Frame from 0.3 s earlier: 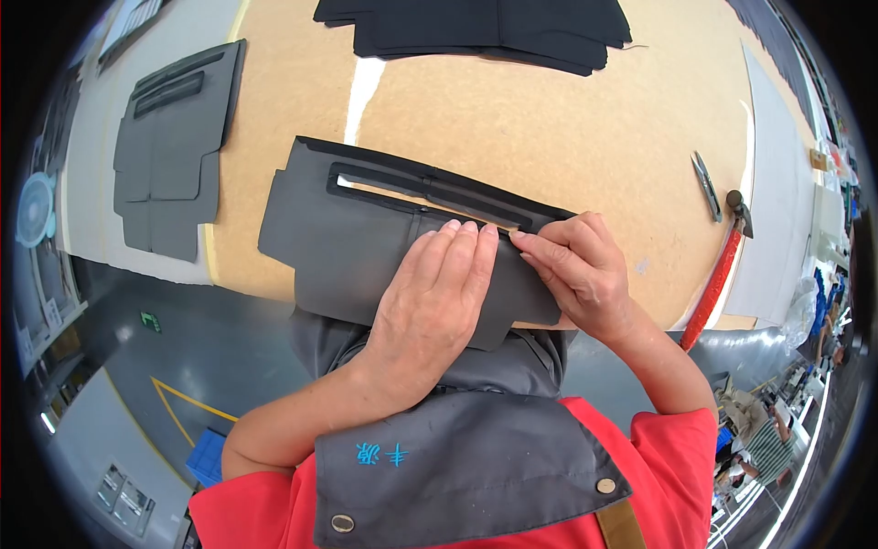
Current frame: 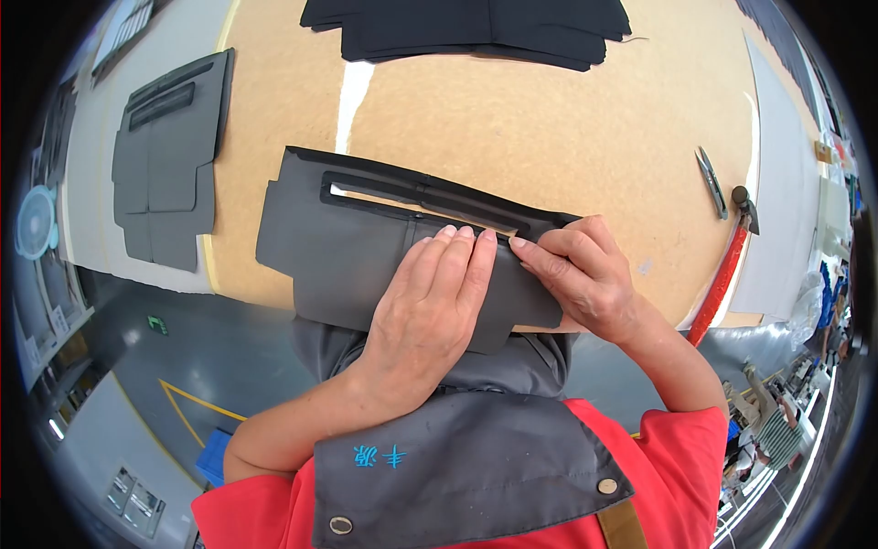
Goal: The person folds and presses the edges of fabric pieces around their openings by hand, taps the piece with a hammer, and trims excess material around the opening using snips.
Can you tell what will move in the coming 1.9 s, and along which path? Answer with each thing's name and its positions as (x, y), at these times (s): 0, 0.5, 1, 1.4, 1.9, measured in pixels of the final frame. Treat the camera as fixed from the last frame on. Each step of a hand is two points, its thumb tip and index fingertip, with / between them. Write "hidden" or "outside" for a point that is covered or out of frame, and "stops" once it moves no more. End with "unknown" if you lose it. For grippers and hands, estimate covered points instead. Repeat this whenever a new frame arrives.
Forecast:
left hand: (458, 287)/(488, 232) (465, 294)/(495, 242) stops
right hand: (534, 277)/(522, 241) (554, 287)/(531, 245) (550, 292)/(534, 249) (546, 285)/(523, 253) (548, 283)/(531, 258)

